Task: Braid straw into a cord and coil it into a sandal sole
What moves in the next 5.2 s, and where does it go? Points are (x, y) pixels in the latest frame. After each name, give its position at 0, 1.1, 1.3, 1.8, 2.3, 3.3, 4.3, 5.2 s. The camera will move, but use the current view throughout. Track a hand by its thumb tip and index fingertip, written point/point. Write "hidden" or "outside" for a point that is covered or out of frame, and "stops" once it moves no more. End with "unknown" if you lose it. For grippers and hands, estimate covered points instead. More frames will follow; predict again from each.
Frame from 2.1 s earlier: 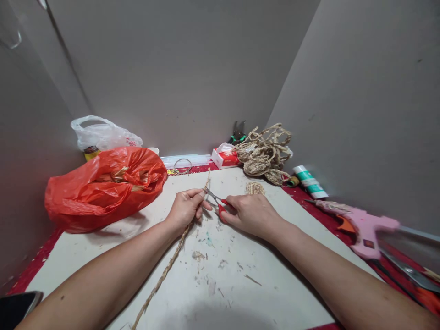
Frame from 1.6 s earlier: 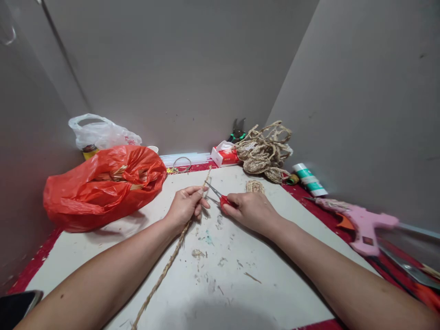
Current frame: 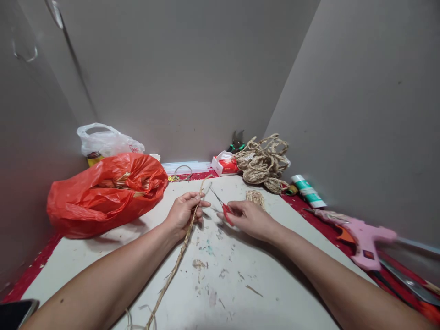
braided straw cord: (188, 237) (186, 243) (187, 244) (187, 240) (190, 236) (191, 231) (194, 231) (194, 228)
right hand: (219, 213)/(236, 221) (225, 218)/(236, 225) (224, 218)/(236, 225) (226, 214)/(236, 222) (227, 217)/(240, 223) (227, 217)/(237, 223) stops

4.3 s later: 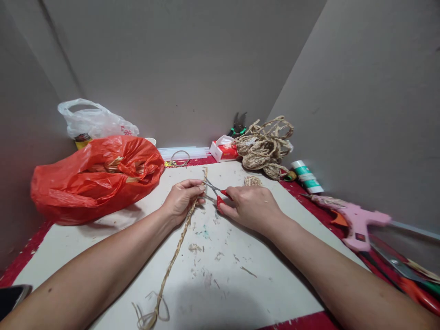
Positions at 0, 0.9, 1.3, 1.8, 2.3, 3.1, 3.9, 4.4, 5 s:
braided straw cord: (190, 216) (190, 214) (190, 216) (190, 216) (193, 211) (191, 207) (186, 210) (186, 214) (184, 215)
right hand: (222, 202)/(229, 200) (221, 205)/(230, 205) (221, 204)/(230, 202) (220, 204)/(229, 208) (222, 201)/(232, 207) (217, 203)/(234, 210) (222, 203)/(232, 206) (222, 202)/(230, 202) (223, 201)/(232, 208)

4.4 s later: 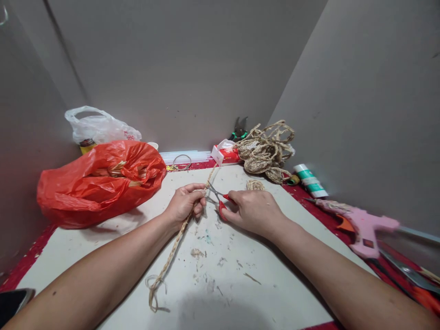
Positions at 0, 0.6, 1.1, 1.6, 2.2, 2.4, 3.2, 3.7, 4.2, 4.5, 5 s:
braided straw cord: (188, 218) (187, 219) (187, 218) (187, 221) (185, 221) (189, 221) (228, 226) (214, 259) (166, 293) (156, 303) (159, 306)
small red-handled scissors: (220, 199) (220, 198) (220, 196) (219, 198) (230, 186) (237, 180) (253, 178) (228, 222) (211, 222) (198, 232) (197, 239)
left hand: (208, 192)/(206, 187) (207, 193)/(205, 186) (205, 193)/(205, 186) (208, 194)/(208, 188) (208, 193)/(209, 187) (215, 196)/(216, 188) (226, 266)/(214, 267) (233, 299)/(209, 265) (179, 264)/(184, 246) (171, 253)/(175, 235) (178, 256)/(179, 240)
right hand: (224, 206)/(233, 206) (225, 205)/(235, 212) (226, 204)/(234, 212) (225, 207)/(234, 209) (226, 193)/(243, 206) (229, 181)/(227, 193) (244, 177)/(244, 189) (211, 234)/(226, 242) (204, 235)/(226, 246) (208, 249)/(216, 239) (206, 253)/(213, 241)

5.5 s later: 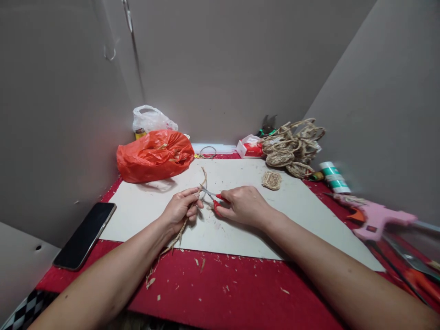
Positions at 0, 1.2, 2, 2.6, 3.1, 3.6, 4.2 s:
braided straw cord: (186, 221) (185, 221) (199, 195) (197, 196) (197, 198) (196, 197) (195, 193)
right hand: (219, 205)/(227, 205) (221, 197)/(227, 204) (219, 207)/(228, 209) (217, 210)/(223, 213) (220, 205)/(229, 210) (220, 207)/(229, 211) (218, 204)/(227, 209)

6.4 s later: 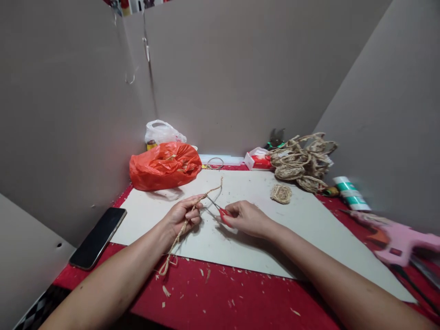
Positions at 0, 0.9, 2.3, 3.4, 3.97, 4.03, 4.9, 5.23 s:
braided straw cord: (195, 206) (196, 206) (206, 199) (206, 201) (206, 199) (206, 199) (203, 194) (207, 198)
small red-handled scissors: (220, 209) (220, 205) (226, 201) (224, 205) (224, 202) (224, 203) (225, 202) (223, 210)
left hand: (200, 201)/(203, 196) (202, 202)/(205, 196) (206, 207)/(209, 194) (208, 207)/(209, 194) (207, 205)/(209, 192) (207, 205)/(208, 192) (205, 201)/(205, 197) (207, 201)/(207, 203)
right hand: (220, 216)/(235, 224) (224, 213)/(233, 223) (229, 207)/(236, 217) (228, 213)/(236, 218) (228, 209)/(236, 216) (227, 211)/(236, 215) (226, 210)/(239, 219) (217, 218)/(238, 224)

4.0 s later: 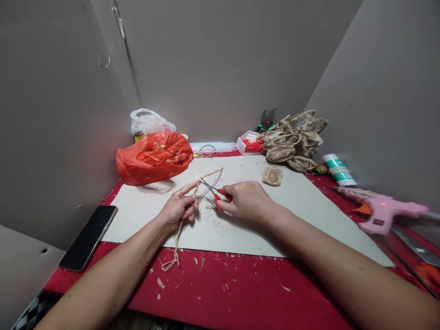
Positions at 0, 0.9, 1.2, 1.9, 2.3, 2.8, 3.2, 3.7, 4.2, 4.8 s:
left hand: (198, 196)/(199, 182) (195, 191)/(196, 187) (197, 191)/(198, 193) (191, 193)/(197, 186) stops
right hand: (219, 199)/(228, 202) (217, 198)/(230, 206) (207, 207)/(230, 211) (219, 200)/(233, 206) (219, 202)/(225, 196) (218, 202)/(225, 197) (218, 203)/(227, 202) (220, 194)/(228, 201) (218, 203)/(225, 202) (216, 204)/(226, 203)

